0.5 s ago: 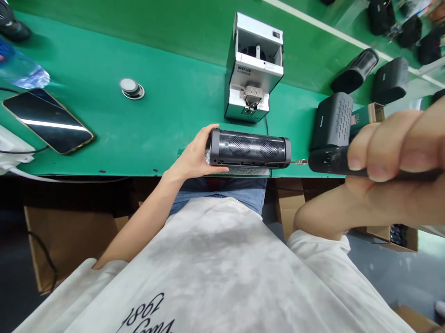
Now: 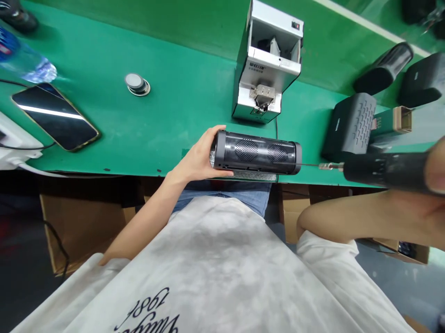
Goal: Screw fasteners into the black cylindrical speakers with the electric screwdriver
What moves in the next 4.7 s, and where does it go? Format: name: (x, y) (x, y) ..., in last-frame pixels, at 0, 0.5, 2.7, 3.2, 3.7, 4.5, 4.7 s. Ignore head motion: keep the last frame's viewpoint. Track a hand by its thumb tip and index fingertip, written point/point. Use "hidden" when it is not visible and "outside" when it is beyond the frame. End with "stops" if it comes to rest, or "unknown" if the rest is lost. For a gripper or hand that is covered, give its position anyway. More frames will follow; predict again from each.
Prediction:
black electric screwdriver: hidden (413, 12) hidden (403, 162) hidden outside outside

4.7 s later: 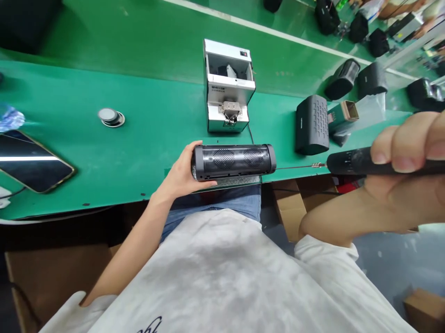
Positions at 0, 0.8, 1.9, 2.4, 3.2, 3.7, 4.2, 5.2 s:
black electric screwdriver: (393, 161) (409, 147) outside (340, 158) (286, 165) (286, 160) (287, 162) (282, 165)
black cylindrical speaker: (234, 161) (235, 160) (241, 163) (181, 156) (182, 9) (205, 21) stops
left hand: (216, 182)/(203, 142) (214, 181)/(200, 143) (212, 182)/(198, 146) (114, 183)/(106, 141) (188, 40)/(150, 11) (211, 144)/(206, 142) (230, 152)/(229, 156) (250, 144)/(250, 146)
right hand: outside (360, 130)/(393, 130) (400, 145)/(427, 130) unknown

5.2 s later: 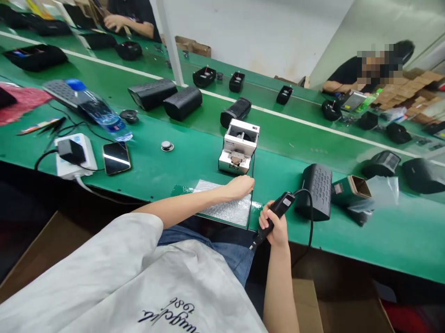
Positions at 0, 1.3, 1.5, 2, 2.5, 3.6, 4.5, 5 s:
black electric screwdriver: (273, 216) (271, 217) (271, 214) (328, 246) (280, 131) (243, 132) (219, 116) (208, 109)
black cylindrical speaker: (184, 103) (185, 102) (183, 97) (226, 198) (225, 204) (228, 202) stops
left hand: (251, 189)/(251, 191) (187, 92)/(184, 88) (185, 101)/(184, 104) (192, 204)/(202, 177) (201, 216)/(209, 183) (202, 219)/(209, 174) unknown
right hand: (269, 208)/(263, 205) (267, 206)/(267, 205) (269, 204)/(266, 204) (337, 245)/(337, 233) (278, 103)/(290, 104) (236, 89)/(246, 88) unknown

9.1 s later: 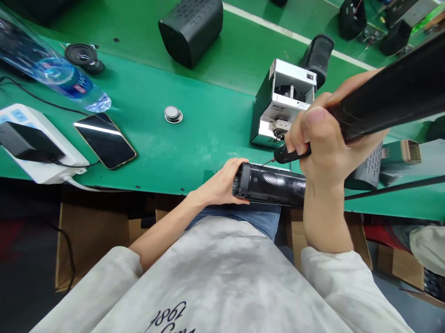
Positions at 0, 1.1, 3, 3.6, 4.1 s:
black electric screwdriver: (355, 111) (420, 119) hidden (415, 159) outside
right hand: (311, 120)/(316, 105) outside unknown

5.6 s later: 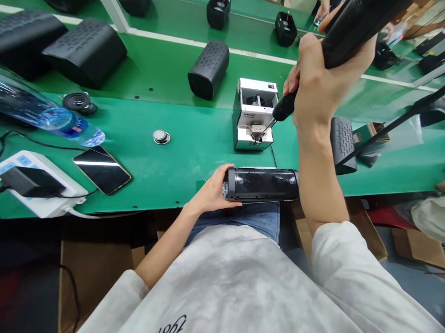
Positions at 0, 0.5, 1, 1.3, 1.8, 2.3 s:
black electric screwdriver: (334, 51) (367, 87) (405, 128) (367, 128) (378, 131) (372, 82)

